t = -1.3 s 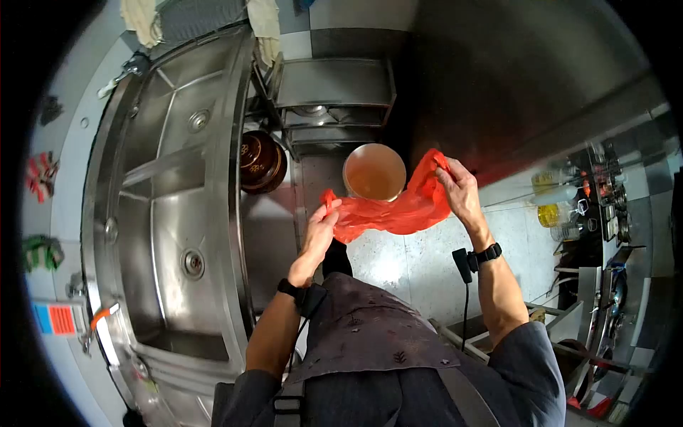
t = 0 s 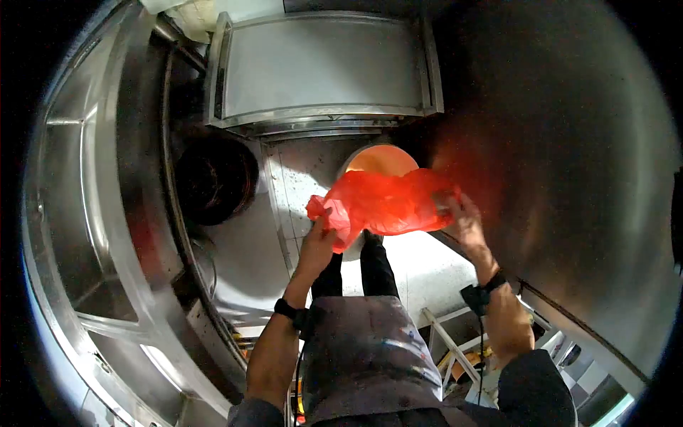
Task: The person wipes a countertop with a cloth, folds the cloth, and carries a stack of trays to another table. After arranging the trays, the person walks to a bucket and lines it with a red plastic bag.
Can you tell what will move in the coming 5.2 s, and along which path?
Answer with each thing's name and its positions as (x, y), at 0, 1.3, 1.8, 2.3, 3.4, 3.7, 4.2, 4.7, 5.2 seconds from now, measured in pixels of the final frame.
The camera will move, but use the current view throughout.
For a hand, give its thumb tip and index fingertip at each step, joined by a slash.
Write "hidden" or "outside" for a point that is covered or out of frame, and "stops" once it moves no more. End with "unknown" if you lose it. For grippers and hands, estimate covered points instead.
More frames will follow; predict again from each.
red plastic bag: (382, 203) (387, 184) (383, 188) (348, 227) (349, 234) (354, 236) (357, 242) (348, 219) (351, 222)
round white bucket: (381, 176) (381, 188) (383, 191) (349, 227) (348, 233) stops
left hand: (332, 224)/(330, 210) (364, 198)/(362, 195) (344, 192)/(346, 186) (311, 243)/(308, 236) (344, 243)/(345, 233) (326, 238)/(324, 225) (315, 231)/(311, 233) (307, 207)/(308, 208) (331, 213)/(324, 201)
right hand: (450, 196)/(446, 187) (411, 206)/(411, 203) (415, 206)/(413, 200) (387, 234)/(387, 226) (378, 230)/(371, 217) (390, 225)/(388, 213) (412, 203)/(410, 203) (389, 203)/(385, 201) (371, 216)/(371, 206)

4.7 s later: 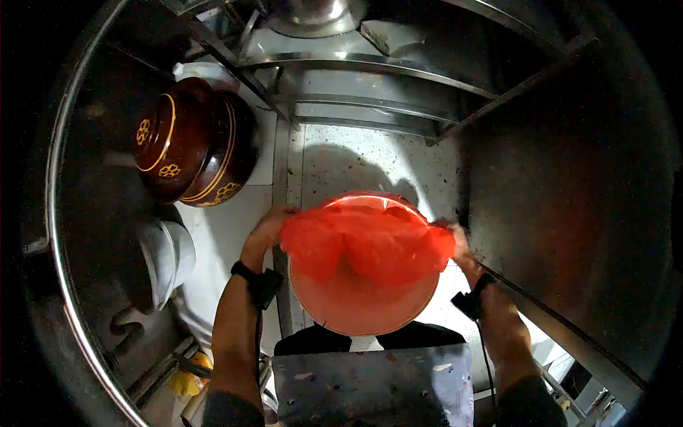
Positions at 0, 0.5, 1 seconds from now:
red plastic bag: (367, 241) (368, 244) (364, 270)
left hand: (305, 211)/(307, 213) (332, 221)/(322, 194) (325, 339)/(321, 327)
right hand: (437, 226)/(432, 223) (407, 239)/(411, 220) (422, 339)/(420, 323)

